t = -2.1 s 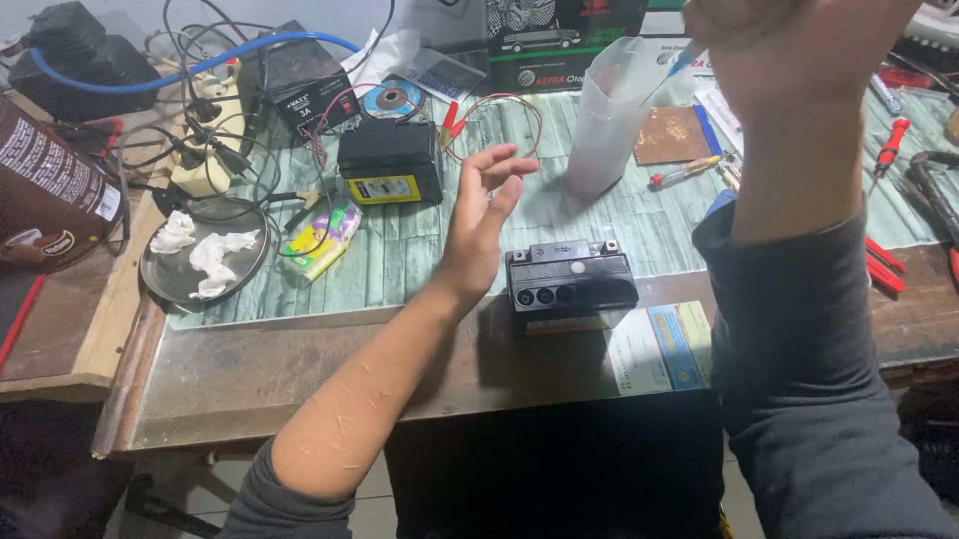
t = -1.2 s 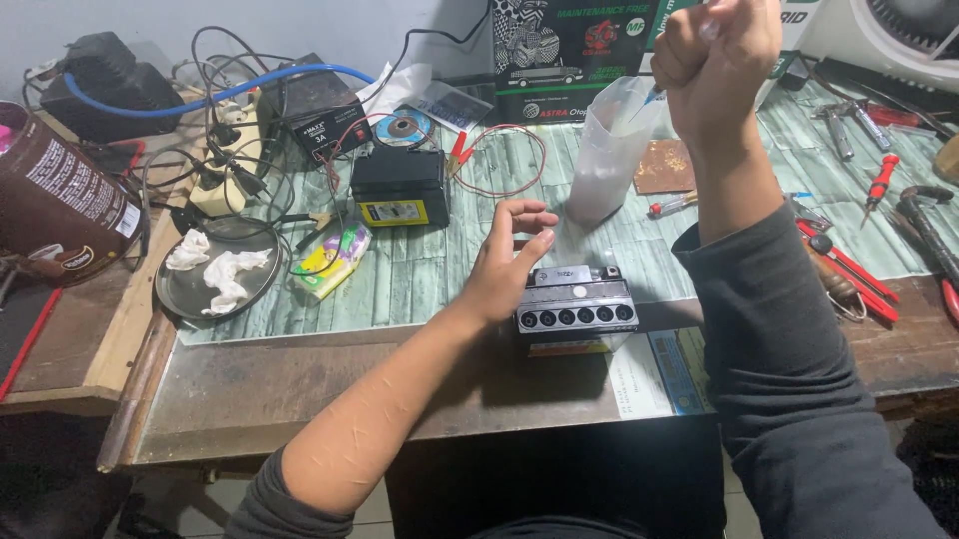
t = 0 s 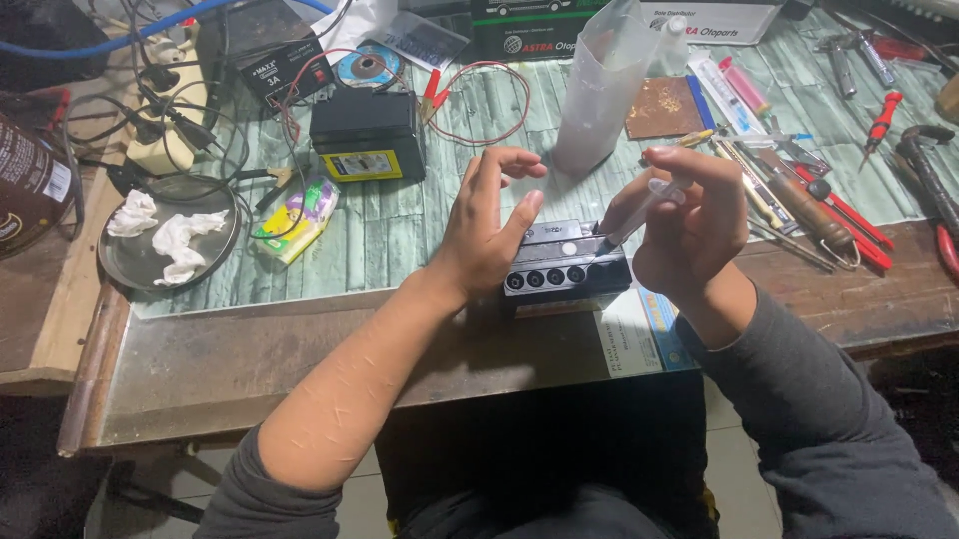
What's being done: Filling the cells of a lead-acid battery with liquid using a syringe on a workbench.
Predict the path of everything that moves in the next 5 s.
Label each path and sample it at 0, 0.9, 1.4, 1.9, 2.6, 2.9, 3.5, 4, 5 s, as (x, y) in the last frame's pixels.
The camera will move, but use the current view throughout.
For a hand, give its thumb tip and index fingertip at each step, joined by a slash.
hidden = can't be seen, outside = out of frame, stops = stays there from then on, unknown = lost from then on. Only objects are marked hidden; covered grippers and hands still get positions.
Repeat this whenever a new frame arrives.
clear plastic syringe with blue needle hub: (640, 214) (603, 240) hidden hidden hidden hidden hidden (582, 263) (584, 261)
left hand: (538, 194)/(534, 169) (615, 192)/(578, 175) (607, 258)/(614, 211) (634, 267)/(659, 185) (638, 234)/(671, 175) (627, 214)/(671, 162) (617, 208)/(672, 141) (607, 207)/(693, 111) (626, 183)/(722, 82)
right hand: (672, 216)/(650, 156) (597, 239)/(583, 220) (608, 257)/(616, 241) (611, 243)/(611, 234) (626, 269)/(620, 266) (609, 279)/(602, 279) (587, 258)/(577, 267) (594, 249)/(583, 263) (590, 243)/(584, 262)

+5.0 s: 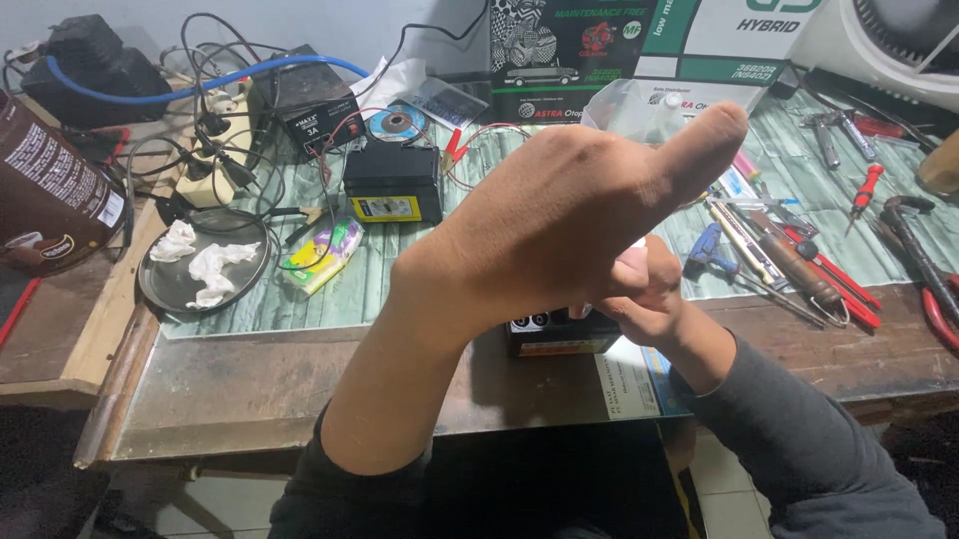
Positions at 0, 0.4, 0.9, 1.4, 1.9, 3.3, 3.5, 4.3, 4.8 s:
clear plastic syringe with blue needle hub: (584, 304) (583, 306) (677, 165) (676, 64) (687, 64) (704, 63) (698, 64) (680, 67) (675, 75)
left hand: (621, 237)/(697, 160) (617, 232)/(702, 155) (675, 167)/(634, 41) (588, 91)/(556, 33) (470, 118)/(456, 121) (475, 126)/(461, 132) (475, 126)/(461, 131) (474, 125)/(462, 132) (476, 106)/(472, 108)
right hand: (591, 288)/(585, 306) (592, 289)/(584, 306) (679, 242)/(638, 182) outside/(768, 19) outside/(783, 13) outside/(797, 20) outside/(788, 22) outside/(768, 13) (734, 20)/(717, 63)

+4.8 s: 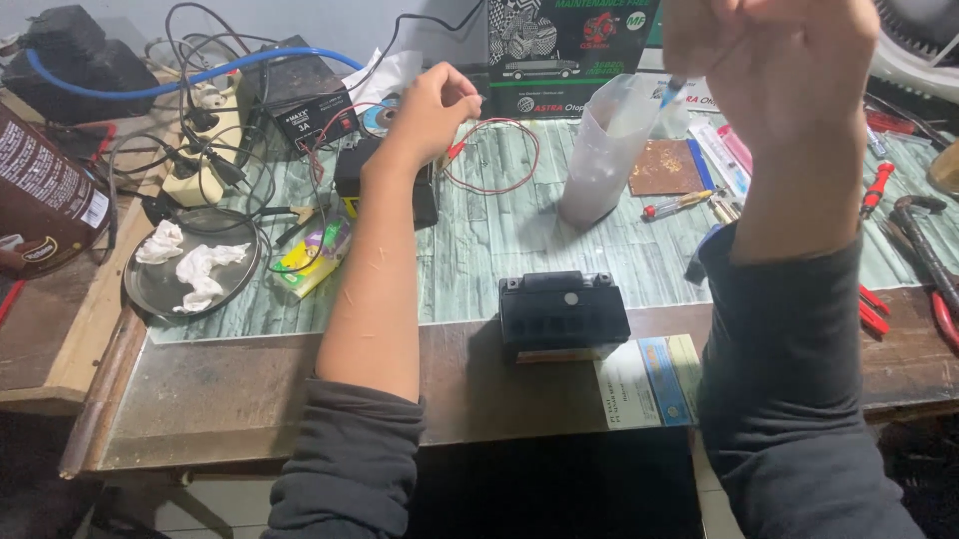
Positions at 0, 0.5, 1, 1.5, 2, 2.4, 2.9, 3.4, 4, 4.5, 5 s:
clear plastic syringe with blue needle hub: (685, 72) (628, 291) (611, 282) (606, 269) (616, 286) (623, 293) (621, 300) (624, 301) (622, 294) stops
left hand: (474, 102)/(471, 104) (539, 53)/(529, 41) (534, 100)/(532, 97) (546, 181)/(546, 138) (619, 288)/(605, 288) (631, 296)/(643, 288) (626, 306)/(626, 282) (634, 307)/(640, 288) (625, 302)/(621, 284) (620, 300)/(617, 273) (626, 300)/(636, 290)
right hand: (751, 13)/(731, 58) (621, 320)/(557, 322) (607, 293)/(585, 299) (605, 272)/(591, 280) (621, 272)/(631, 276) (643, 268)/(655, 256) (655, 266)/(683, 280) (655, 273)/(698, 273) (642, 290)/(700, 273) (644, 268)/(678, 272) (650, 277)/(690, 260)

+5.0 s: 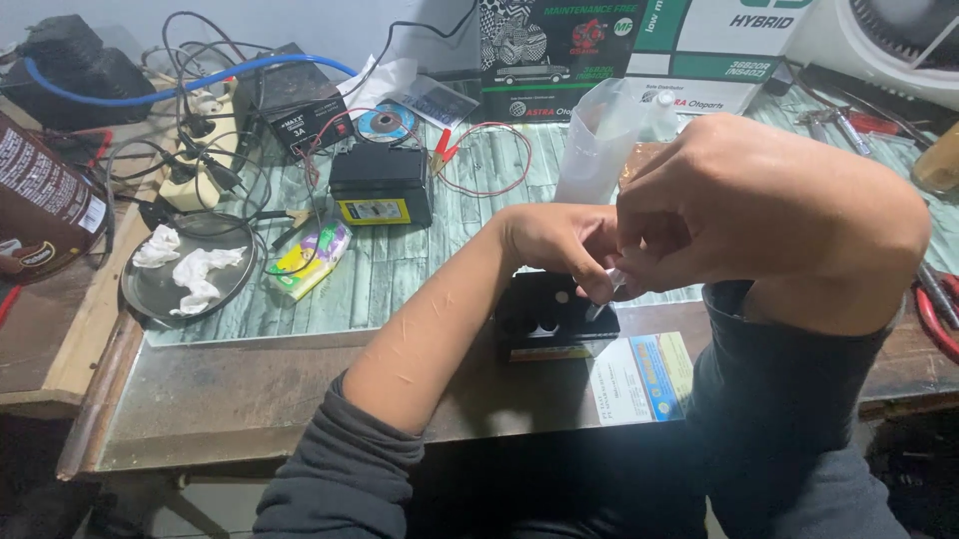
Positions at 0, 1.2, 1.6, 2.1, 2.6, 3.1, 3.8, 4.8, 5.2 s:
clear plastic syringe with blue needle hub: (608, 287) (617, 278) (617, 277) (617, 275) (615, 253) (618, 250) (616, 250) (611, 265) (612, 260)
left hand: (613, 296)/(624, 286) (611, 290)/(645, 289) (610, 290)/(639, 285) (606, 288)/(626, 286) (610, 260)/(646, 264) (628, 264)/(643, 259) (621, 245)/(637, 249) (614, 283)/(629, 269) (615, 289)/(628, 269)
right hand: (637, 274)/(675, 256) (650, 237)/(670, 231) (641, 241)/(668, 228) (632, 227)/(669, 224) (621, 208)/(652, 205) (625, 195)/(640, 188) (650, 206)/(644, 183) (624, 219)/(643, 212) (632, 206)/(650, 200)

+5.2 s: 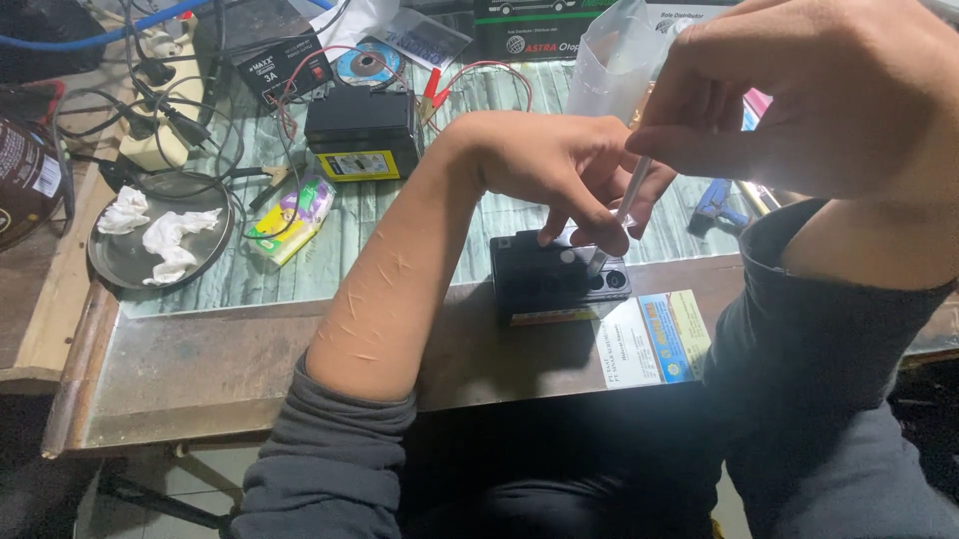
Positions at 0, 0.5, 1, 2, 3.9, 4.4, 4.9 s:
clear plastic syringe with blue needle hub: (620, 214) (620, 212) (617, 219) outside hidden (730, 29) (668, 202)
left hand: (624, 246)/(638, 223) (622, 244)/(633, 222) (614, 249)/(637, 231) (688, 28)/outside outside (710, 104)/(702, 63) (669, 231)/(648, 224)
right hand: (646, 149)/(667, 143) (644, 145)/(669, 140) (645, 137)/(652, 128) outside/(584, 2) unknown

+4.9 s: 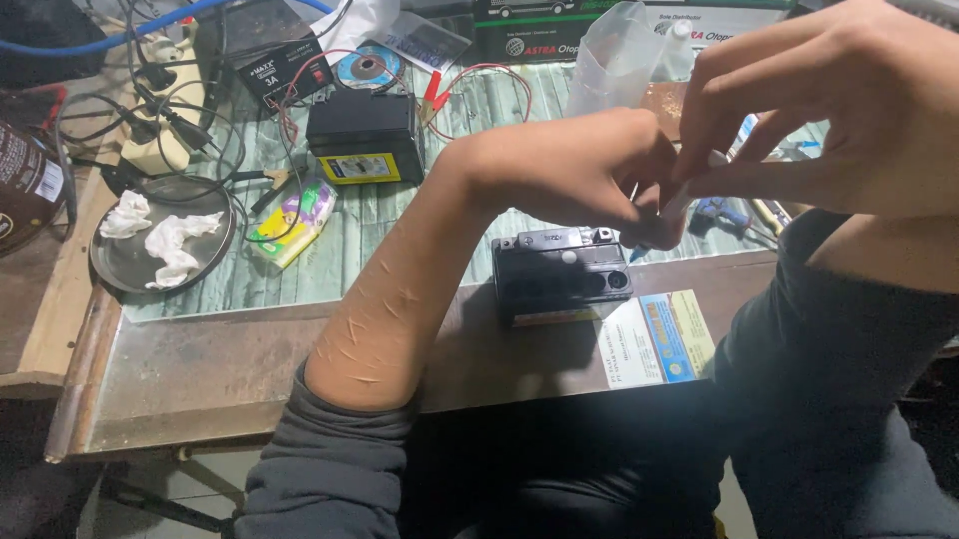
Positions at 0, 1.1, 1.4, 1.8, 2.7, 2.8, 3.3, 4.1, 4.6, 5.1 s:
clear plastic syringe with blue needle hub: (670, 207) (648, 234) (653, 226) (651, 223) (643, 236) (644, 235) (638, 260) (661, 234) outside outside
left hand: (671, 235)/(649, 228) (634, 281)/(642, 253) (622, 278)/(622, 264) (624, 280)/(613, 251) (637, 256)/(638, 248) (642, 259)/(639, 244) (636, 244)/(648, 244) (650, 249)/(677, 256) (692, 4)/outside outside
right hand: (692, 199)/(685, 185) (678, 206)/(695, 167) (688, 181)/(694, 148) (686, 167)/(693, 132) (655, 218)/(666, 200) (657, 221)/(666, 211) (652, 236)/(674, 221) (686, 167)/(755, 166) outside outside

